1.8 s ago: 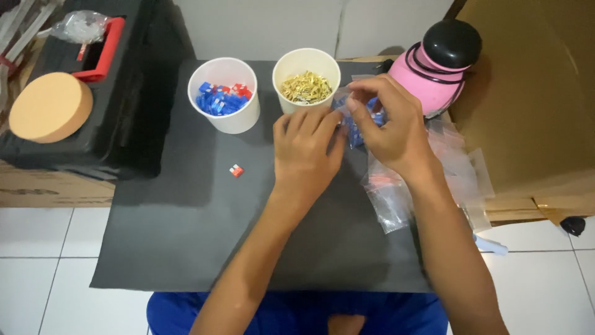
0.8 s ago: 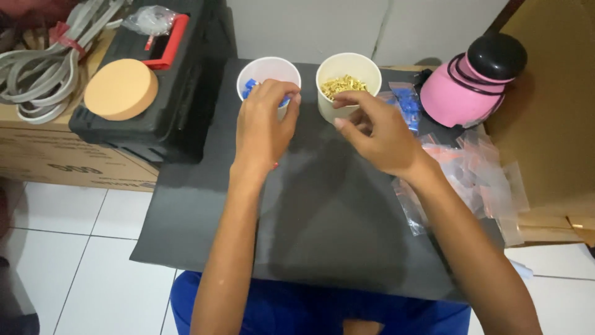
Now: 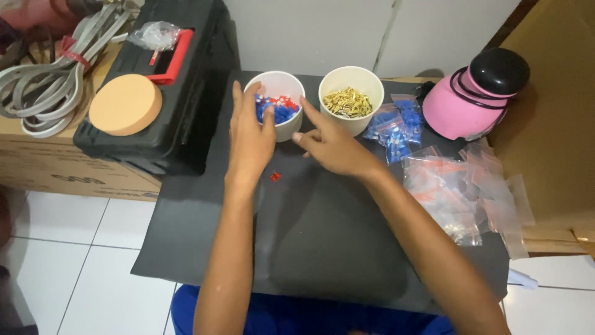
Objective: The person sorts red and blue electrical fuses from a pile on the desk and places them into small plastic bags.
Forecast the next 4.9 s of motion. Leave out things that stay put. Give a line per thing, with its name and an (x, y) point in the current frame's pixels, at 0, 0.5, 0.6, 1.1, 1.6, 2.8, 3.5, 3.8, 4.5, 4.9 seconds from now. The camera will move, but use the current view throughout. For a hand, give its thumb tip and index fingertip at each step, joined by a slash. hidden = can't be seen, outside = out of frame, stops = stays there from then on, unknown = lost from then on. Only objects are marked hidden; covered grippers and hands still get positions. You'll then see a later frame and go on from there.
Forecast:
white paper cup of red and blue fuses: (276, 105) (281, 118) (280, 125) (286, 137) (292, 140) (291, 143) (292, 140) (289, 138) (279, 128) (279, 125)
left hand: (270, 110)/(261, 83) (270, 122)/(255, 101) (265, 121)/(249, 102) (263, 116)/(262, 120) (265, 110)/(264, 127) (275, 114)/(273, 120) (273, 120)/(268, 115) (271, 123)/(265, 114) (261, 121)/(253, 104) (262, 120)/(255, 104)
right hand: (294, 138)/(300, 98) (298, 139)/(304, 100) (297, 141)/(306, 102) (306, 139)/(309, 117) (315, 146)/(310, 113) (313, 145)/(294, 112) (312, 132)/(299, 119) (310, 136)/(298, 121) (298, 140)/(287, 119) (299, 141)/(289, 119)

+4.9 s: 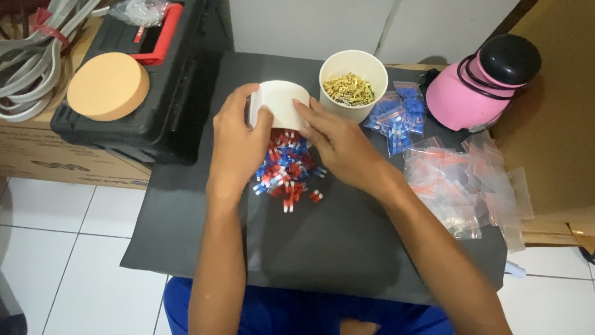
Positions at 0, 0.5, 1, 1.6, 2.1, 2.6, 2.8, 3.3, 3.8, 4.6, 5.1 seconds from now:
white paper cup of red and blue fuses: (282, 110) (286, 110) (289, 114) (287, 104) (283, 99) (278, 95) stops
left hand: (264, 104)/(257, 86) (279, 94)/(255, 76) (277, 104)/(273, 81) (282, 122)/(266, 65) (288, 128)/(285, 93) (289, 124)/(286, 96) (289, 110)/(288, 90) (327, 128)/(332, 114) (330, 134)/(343, 124) stops
right hand: (303, 129)/(293, 104) (310, 117)/(303, 95) (320, 113)/(312, 98) (314, 126)/(309, 92) (313, 129)/(299, 108) (313, 128)/(298, 103) (321, 118)/(307, 96) (339, 157)/(331, 155) (322, 157)/(329, 152) (330, 154)/(331, 154) (320, 166)/(322, 161)

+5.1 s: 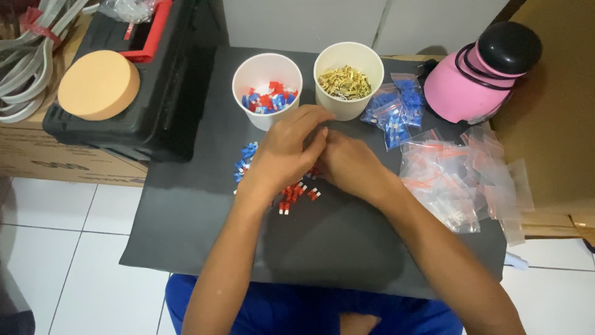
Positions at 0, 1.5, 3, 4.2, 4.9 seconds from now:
left hand: (327, 130)/(334, 119) (296, 162)/(303, 161) (354, 157)/(350, 155) (290, 160)/(293, 156) (291, 148)/(295, 149)
right hand: (316, 161)/(318, 157) (323, 158)/(316, 153) (381, 139)/(381, 140) (314, 158)/(311, 153) (318, 160)/(310, 155)

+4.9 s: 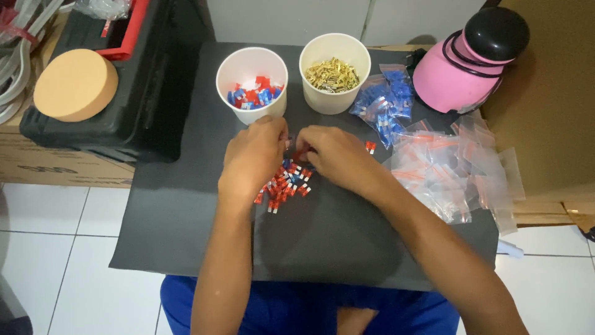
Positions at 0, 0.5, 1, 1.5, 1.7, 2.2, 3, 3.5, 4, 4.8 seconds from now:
red blade fuse: (299, 154) (352, 132) (364, 141) (361, 148) hidden hidden hidden hidden hidden hidden
red blade fuse: (287, 141) (326, 138) (347, 143) (348, 146) hidden hidden hidden hidden hidden hidden
blue blade fuse: hidden hidden hidden (315, 144) (315, 144) (315, 144) (316, 144) (318, 146) (337, 148) hidden
blue blade fuse: hidden (313, 168) (313, 168) (313, 168) (313, 168) (313, 165) (337, 155) (335, 154) hidden hidden
left hand: (280, 143)/(284, 144) (319, 137)/(323, 131) (340, 140)/(344, 138) (317, 133)/(327, 125) (303, 140)/(312, 132) (302, 145)/(312, 139) (304, 145)/(312, 141) (310, 146)/(317, 143) (326, 143)/(335, 144) (324, 141)/(329, 145)
right hand: (307, 154)/(299, 150) (358, 139)/(351, 133) (376, 139)/(368, 135) (358, 132)/(352, 124) (337, 152)/(330, 145) (316, 164)/(310, 164) (350, 152)/(346, 147) (338, 159)/(336, 152) (358, 149)/(352, 140) (348, 143)/(343, 133)

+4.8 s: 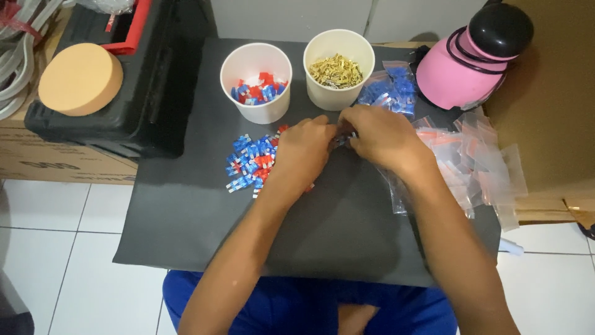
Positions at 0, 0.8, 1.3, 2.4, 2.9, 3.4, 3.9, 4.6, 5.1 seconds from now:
red blade fuse: hidden hidden hidden (342, 148) (350, 144) (359, 139) stops
red blade fuse: hidden hidden hidden (309, 160) (337, 145) (349, 144) stops
left hand: (327, 137)/(332, 141) (291, 136)/(302, 137) (292, 141)/(306, 144) (302, 156)/(307, 153) (325, 143)/(326, 141) (339, 143)/(342, 139) (320, 147)/(327, 142) (307, 166)/(314, 157) (304, 169)/(307, 162)
right hand: (351, 139)/(346, 129) (323, 135)/(302, 124) (313, 171)/(305, 163) (346, 149)/(346, 145) (356, 146)/(353, 138) (365, 141)/(358, 129) (360, 111)/(354, 107) (353, 101)/(347, 99) (351, 93)/(346, 96)

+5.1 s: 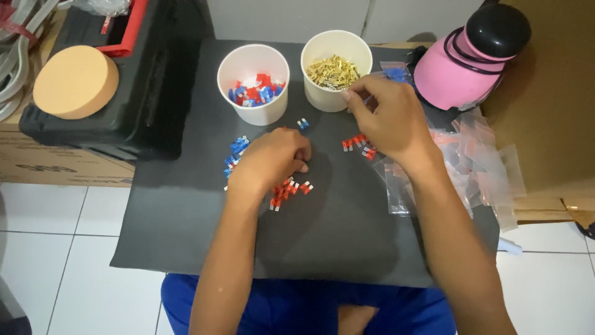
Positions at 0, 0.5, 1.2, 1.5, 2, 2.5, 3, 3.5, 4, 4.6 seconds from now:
red blade fuse: (307, 188) (307, 188) (307, 188) (305, 189) (321, 158) (333, 125) (337, 138) (341, 136) (337, 136) (317, 139)
blue blade fuse: hidden hidden hidden hidden hidden (310, 147) (318, 145) (324, 143) (318, 144) hidden
left hand: (302, 170)/(306, 163) (298, 161)/(306, 153) (286, 155)/(297, 146) (286, 154)/(296, 147) (290, 154)/(299, 147) (306, 151)/(312, 141) (310, 150)/(318, 137) (316, 148)/(325, 136) (292, 134)/(305, 127) (278, 163)/(287, 157)
right hand: (350, 94)/(344, 97) (350, 93)/(345, 97) (306, 184)/(306, 176) (306, 193)/(302, 183) (325, 161)/(321, 160) (339, 123)/(333, 121) (341, 137)/(334, 134) (351, 139)/(344, 134) (345, 135)/(339, 129) (324, 141)/(320, 139)

